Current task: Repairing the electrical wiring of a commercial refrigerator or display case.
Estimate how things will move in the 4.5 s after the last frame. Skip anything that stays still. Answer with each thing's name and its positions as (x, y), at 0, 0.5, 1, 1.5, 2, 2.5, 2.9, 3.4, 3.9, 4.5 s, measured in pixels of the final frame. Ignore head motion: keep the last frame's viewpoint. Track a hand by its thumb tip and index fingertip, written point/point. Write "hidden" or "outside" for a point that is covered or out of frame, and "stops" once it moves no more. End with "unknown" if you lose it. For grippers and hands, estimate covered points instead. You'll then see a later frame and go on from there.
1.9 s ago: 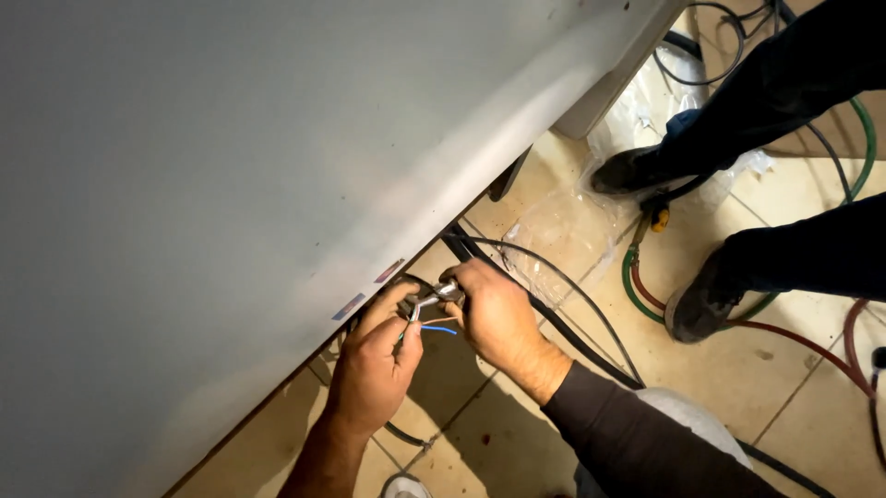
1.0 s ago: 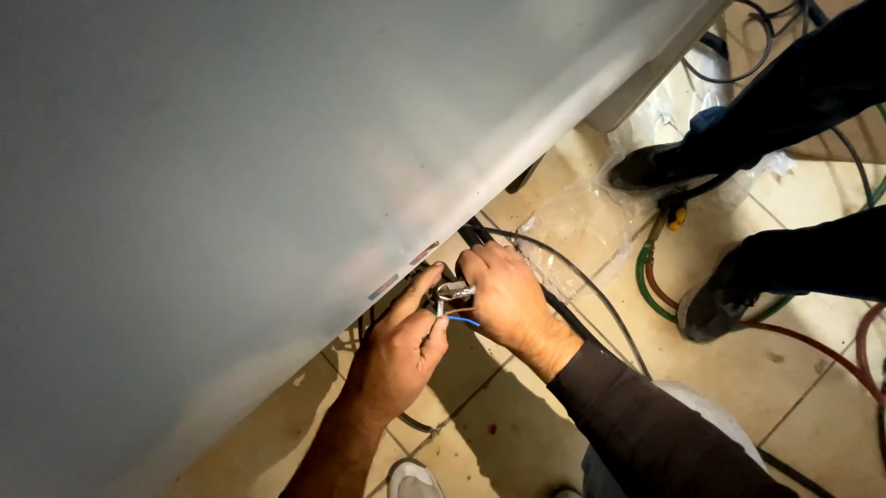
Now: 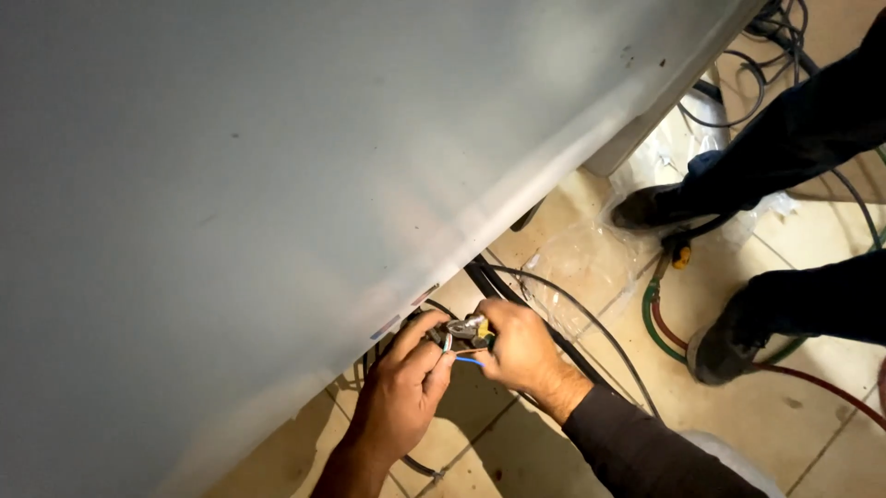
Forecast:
yellow and black cutting pliers: (472, 329) (534, 284) (505, 318) (523, 300) (512, 284) (471, 316) (466, 322) (474, 323) (467, 325) (460, 330)
cable bunch with blue and brown wires: (448, 351) (443, 353) (457, 350) (450, 335) (434, 344) (432, 346) (430, 346) (429, 347) (421, 346) (430, 346)
left hand: (447, 363)/(445, 351) (459, 354)/(441, 349) (471, 345)/(453, 344) (458, 331)/(447, 320) (446, 330)/(437, 331) (452, 335)/(445, 330) (446, 339)/(443, 332) (447, 338)/(443, 327) (438, 343)/(438, 341) (465, 342)/(431, 347)
right hand: (475, 344)/(481, 326) (517, 298)/(522, 285) (468, 341)/(480, 339) (479, 325)/(485, 315) (528, 308)/(534, 276) (476, 338)/(467, 283) (477, 330)/(459, 281) (445, 323)/(470, 297) (460, 325)/(474, 306) (458, 352)/(468, 345)

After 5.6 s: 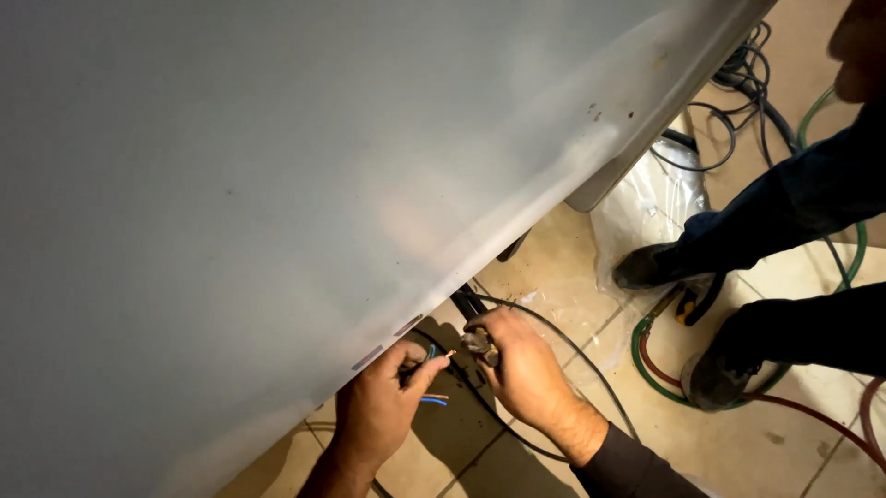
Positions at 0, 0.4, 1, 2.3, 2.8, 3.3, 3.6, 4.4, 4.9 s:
yellow and black cutting pliers: (480, 344) (460, 349) (460, 359) (448, 366) (452, 377) (451, 385) (453, 381) (518, 319) (485, 347)
cable bunch with blue and brown wires: (426, 368) (422, 375) (425, 373) (413, 384) (411, 389) (420, 399) (425, 392) (420, 386) (428, 395)
left hand: (442, 363)/(419, 367) (446, 374)/(420, 371) (430, 382)/(422, 379) (426, 378)/(426, 368) (424, 389)/(423, 383) (428, 395)/(419, 392) (465, 407)/(422, 384) (431, 387)/(428, 364) (435, 385)/(426, 392)
right hand: (479, 354)/(475, 333) (471, 356)/(472, 323) (437, 374)/(460, 376) (431, 352)/(455, 353) (436, 360)/(455, 363) (444, 390)/(462, 385) (425, 414)/(453, 389) (501, 325)/(514, 314) (464, 355)/(468, 344)

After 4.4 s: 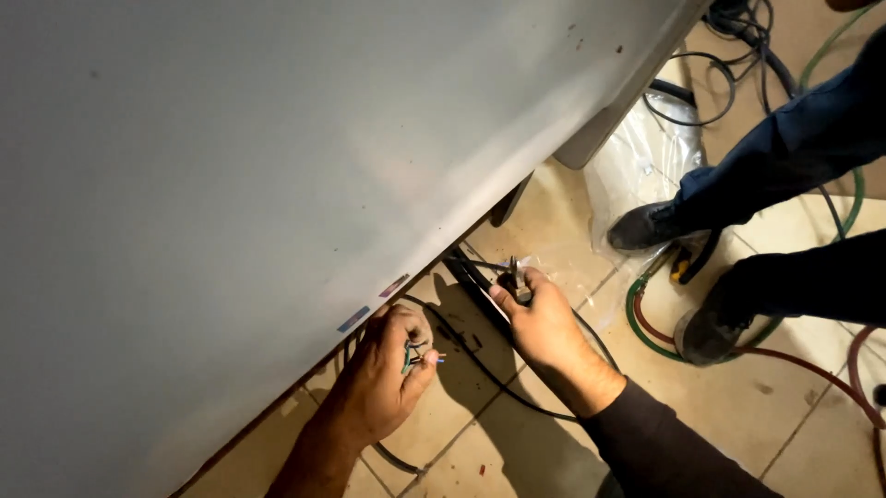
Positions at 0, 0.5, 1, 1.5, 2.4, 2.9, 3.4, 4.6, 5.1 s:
yellow and black cutting pliers: (516, 285) (482, 311) (442, 329) (451, 329) (454, 325) (448, 325) (444, 336) (473, 372) (543, 424)
cable bunch with blue and brown wires: (418, 357) (426, 365) (426, 347) (430, 347) (432, 358) (429, 371) (426, 358) hidden hidden
left hand: (430, 357)/(425, 335) (433, 355)/(425, 362) (443, 363)/(417, 362) (435, 343)/(428, 331) (428, 349)/(431, 336) (426, 360)/(431, 354) (435, 367)/(420, 367) unknown
right hand: (499, 292)/(512, 281) (462, 323)/(466, 313) (464, 330)/(450, 296) (447, 343)/(460, 340) (449, 336)/(459, 326) (445, 324)/(458, 323) (435, 374)/(450, 378) (500, 380)/(506, 372) (426, 410)/(408, 387)

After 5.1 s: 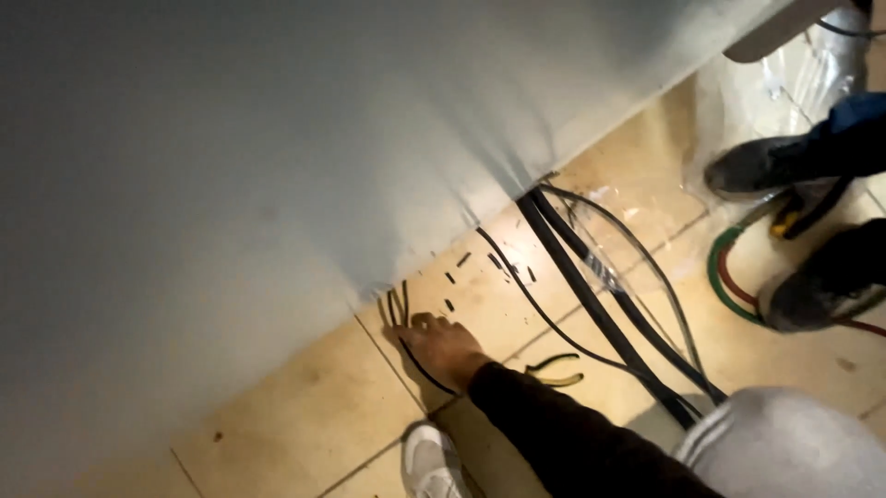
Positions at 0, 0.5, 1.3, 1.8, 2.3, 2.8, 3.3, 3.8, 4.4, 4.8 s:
thin black cable: (428, 376) (431, 376) (445, 384) (390, 404) (285, 442) stops
black cable with stripped wire ends: (406, 304) (399, 328) (397, 311) (451, 313) (443, 303) (436, 311) (428, 298) (429, 313) (424, 287) (428, 287)
right hand: (408, 357)/(392, 329) (427, 367)/(409, 356) (407, 350)/(394, 324) (476, 309)/(475, 313) (479, 334)/(481, 325) (488, 314)/(476, 310) (471, 302)/(462, 308) (457, 264)/(448, 262) (455, 274)/(450, 260) (479, 285)/(464, 253)

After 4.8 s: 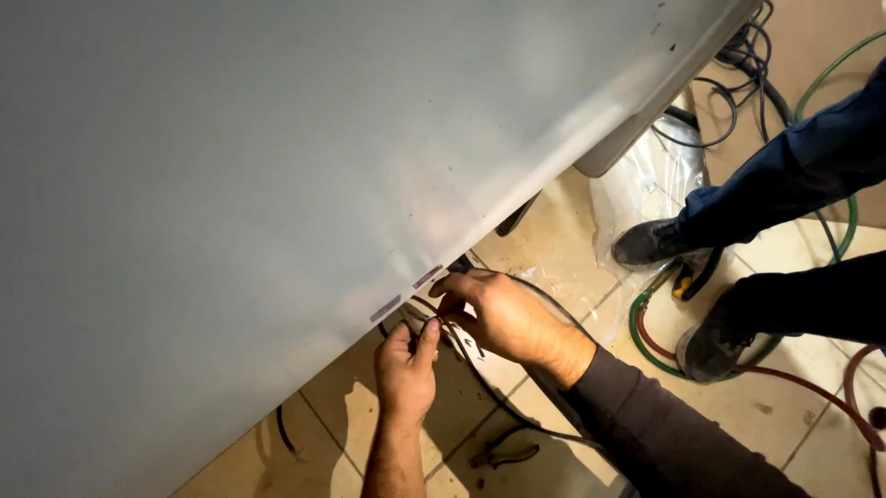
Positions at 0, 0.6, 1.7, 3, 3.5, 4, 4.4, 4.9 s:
cable bunch with blue and brown wires: (436, 313) (482, 256) (446, 293) hidden hidden hidden (458, 312) (447, 327)
black cable with stripped wire ends: (413, 333) (428, 322) (419, 350) hidden hidden hidden (447, 345) (440, 356)
left hand: (432, 327)/(435, 339) (446, 337)/(441, 347) (434, 363)/(435, 351) (428, 347)/(426, 335) unknown
right hand: (453, 322)/(440, 296) (495, 264)/(501, 243) (455, 299)/(453, 306) (468, 342)/(454, 326) unknown

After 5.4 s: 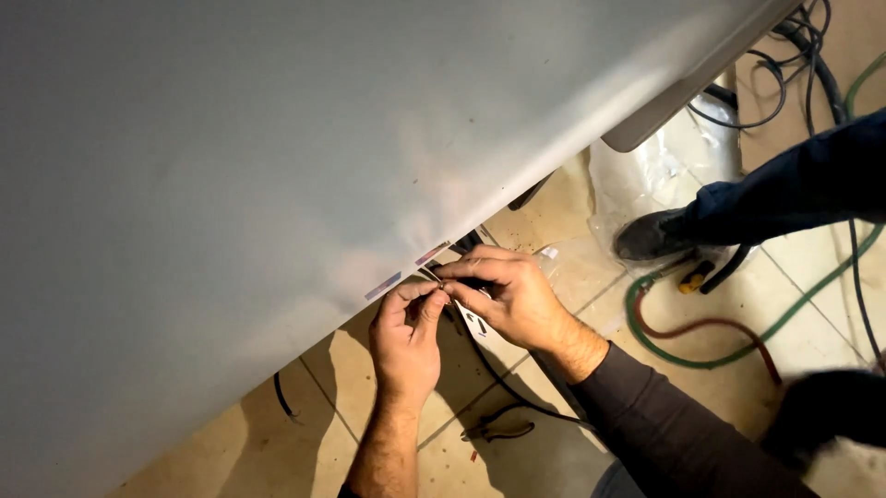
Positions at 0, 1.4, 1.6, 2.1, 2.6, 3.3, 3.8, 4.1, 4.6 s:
cable bunch with blue and brown wires: (435, 275) (447, 273) (451, 270) (453, 265) (454, 268) (455, 267) (449, 267) (455, 270) (441, 269)
black cable with stripped wire ends: (418, 304) (435, 303) (426, 305) (443, 304) (454, 296) (444, 307) (439, 297) (426, 303) (424, 309)
left hand: (442, 295)/(436, 292) (441, 296)/(443, 290) (442, 309)/(449, 303) (457, 318)/(452, 301) (458, 296)/(457, 290) (457, 294)/(454, 295) (448, 301)/(446, 293) (435, 310)/(445, 311) (443, 319)/(445, 308)
right hand: (448, 289)/(443, 276) (452, 297)/(453, 293) (455, 300)/(461, 299) (474, 296)/(464, 287) (481, 300)/(463, 292) (474, 295)/(461, 286) (470, 299)/(464, 289) (478, 305)/(469, 296) (470, 291)/(454, 276)

